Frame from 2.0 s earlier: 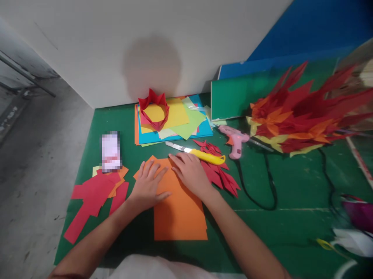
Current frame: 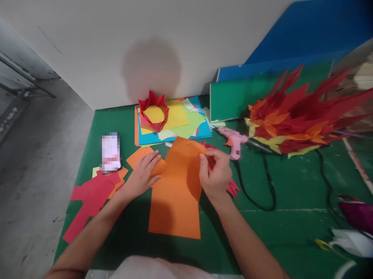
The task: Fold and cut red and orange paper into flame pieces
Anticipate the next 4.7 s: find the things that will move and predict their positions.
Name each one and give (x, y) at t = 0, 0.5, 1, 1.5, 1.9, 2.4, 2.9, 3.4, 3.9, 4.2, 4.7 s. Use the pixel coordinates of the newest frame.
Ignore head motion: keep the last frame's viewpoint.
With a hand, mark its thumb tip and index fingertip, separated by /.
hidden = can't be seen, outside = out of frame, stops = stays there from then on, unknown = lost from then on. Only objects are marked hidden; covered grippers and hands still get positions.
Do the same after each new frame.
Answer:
orange paper sheet: (182, 170) (171, 171) (164, 168) (159, 178) (166, 174) (168, 169) (170, 176) (172, 178) (171, 178) (172, 181) (172, 162)
left hand: (162, 175)/(163, 156) (149, 163)/(157, 154) unknown
right hand: (204, 155)/(206, 151) (184, 195)/(178, 198) (171, 182)/(169, 175) (182, 194)/(179, 190) (182, 166)/(181, 158) (184, 166)/(186, 146) (184, 163)/(181, 163) (183, 164)/(182, 166) (183, 164)/(183, 168) (182, 164)/(184, 169) (182, 164)/(193, 146)

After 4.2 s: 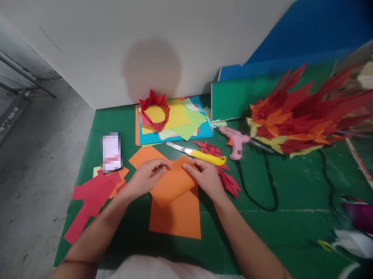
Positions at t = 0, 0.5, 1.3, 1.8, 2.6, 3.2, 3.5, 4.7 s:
orange paper sheet: (173, 181) (173, 162) (176, 160) (176, 160) (167, 165) (168, 166) stops
left hand: (165, 168)/(171, 168) (161, 158)/(164, 155) (163, 160)/(166, 154) (164, 162)/(166, 155) (157, 167)/(160, 162) (156, 169)/(160, 163) stops
right hand: (183, 164)/(185, 169) (183, 163)/(193, 145) (183, 164)/(195, 145) (183, 164)/(195, 145) (174, 171)/(170, 161) (188, 176)/(177, 172) (185, 178)/(181, 178) (180, 159)/(177, 154)

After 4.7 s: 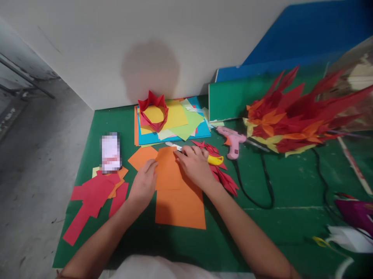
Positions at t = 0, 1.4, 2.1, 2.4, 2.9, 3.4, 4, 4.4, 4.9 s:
yellow utility knife: (195, 154) (195, 157) (207, 167) (208, 169) (209, 167) (199, 176) (185, 186) (187, 183) (191, 179)
orange paper sheet: (168, 168) (154, 167) (157, 168) (158, 170) stops
left hand: (154, 171)/(159, 164) (141, 173)/(144, 168) (149, 175)/(144, 177) (149, 173)/(146, 176) (148, 170)/(145, 174) (160, 167)/(163, 161) (166, 178)/(169, 164) stops
right hand: (179, 158)/(175, 153) (196, 158)/(188, 151) (208, 169)/(196, 165) (212, 172)/(199, 169) (210, 169)/(198, 167) (193, 174)/(180, 172) (180, 185)/(175, 179) (185, 182)/(178, 175) (187, 181)/(181, 174)

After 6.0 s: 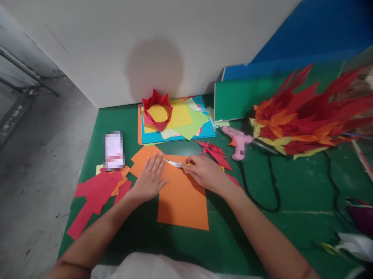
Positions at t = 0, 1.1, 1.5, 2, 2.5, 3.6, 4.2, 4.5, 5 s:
yellow utility knife: (192, 167) (182, 161) (173, 155) (173, 153) (186, 138) hidden hidden (187, 140) (187, 140)
orange paper sheet: (160, 167) (159, 167) (159, 167) (158, 168) (158, 169) (156, 176) stops
orange paper sheet: (182, 191) (182, 191) (182, 191) (182, 191) (182, 191) (210, 147) (181, 153) (178, 156) (181, 170)
left hand: (168, 179)/(165, 159) (167, 177)/(150, 153) (167, 177)/(150, 153) (166, 177)/(155, 157) (164, 178)/(163, 166) (174, 177)/(167, 156) (162, 157)/(159, 149) (156, 151)/(158, 144) (169, 158)/(170, 154)
right hand: (186, 169)/(180, 166) (176, 163)/(173, 162) (167, 157)/(163, 154) (168, 155)/(163, 150) (185, 149)/(177, 146) (233, 147)/(246, 131) (212, 148)/(224, 129) (205, 150)/(206, 137) (183, 161)/(178, 156)

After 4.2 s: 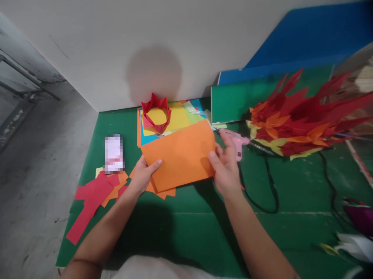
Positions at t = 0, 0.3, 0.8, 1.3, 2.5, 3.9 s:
orange paper sheet: (180, 156) (177, 158) (180, 172) (176, 158) (178, 166) (165, 172)
left hand: (161, 159)/(158, 151) (154, 153)/(157, 147) (168, 160)/(169, 156) (163, 155)/(147, 143) (167, 159)/(168, 157) (157, 160)/(159, 158)
right hand: (209, 150)/(220, 132) (203, 152)/(204, 140) (181, 164)/(177, 159) (189, 161)/(189, 147) (180, 165)/(187, 152) (173, 171)/(168, 159)

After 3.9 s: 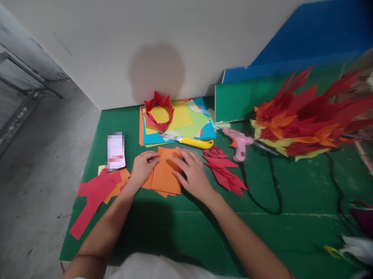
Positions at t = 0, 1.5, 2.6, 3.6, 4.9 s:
yellow utility knife: (188, 141) (188, 141) (188, 141) (203, 152) (212, 169)
orange paper sheet: (167, 170) (167, 170) (168, 167) (166, 164) (158, 164)
left hand: (159, 158)/(161, 156) (159, 159)/(163, 158) (154, 158)/(158, 156) (151, 173)/(144, 176) (133, 163)/(129, 169)
right hand: (175, 170)/(171, 157) (181, 153)/(183, 157) (186, 165)/(186, 162) (214, 158)/(201, 146) (226, 171)/(208, 163)

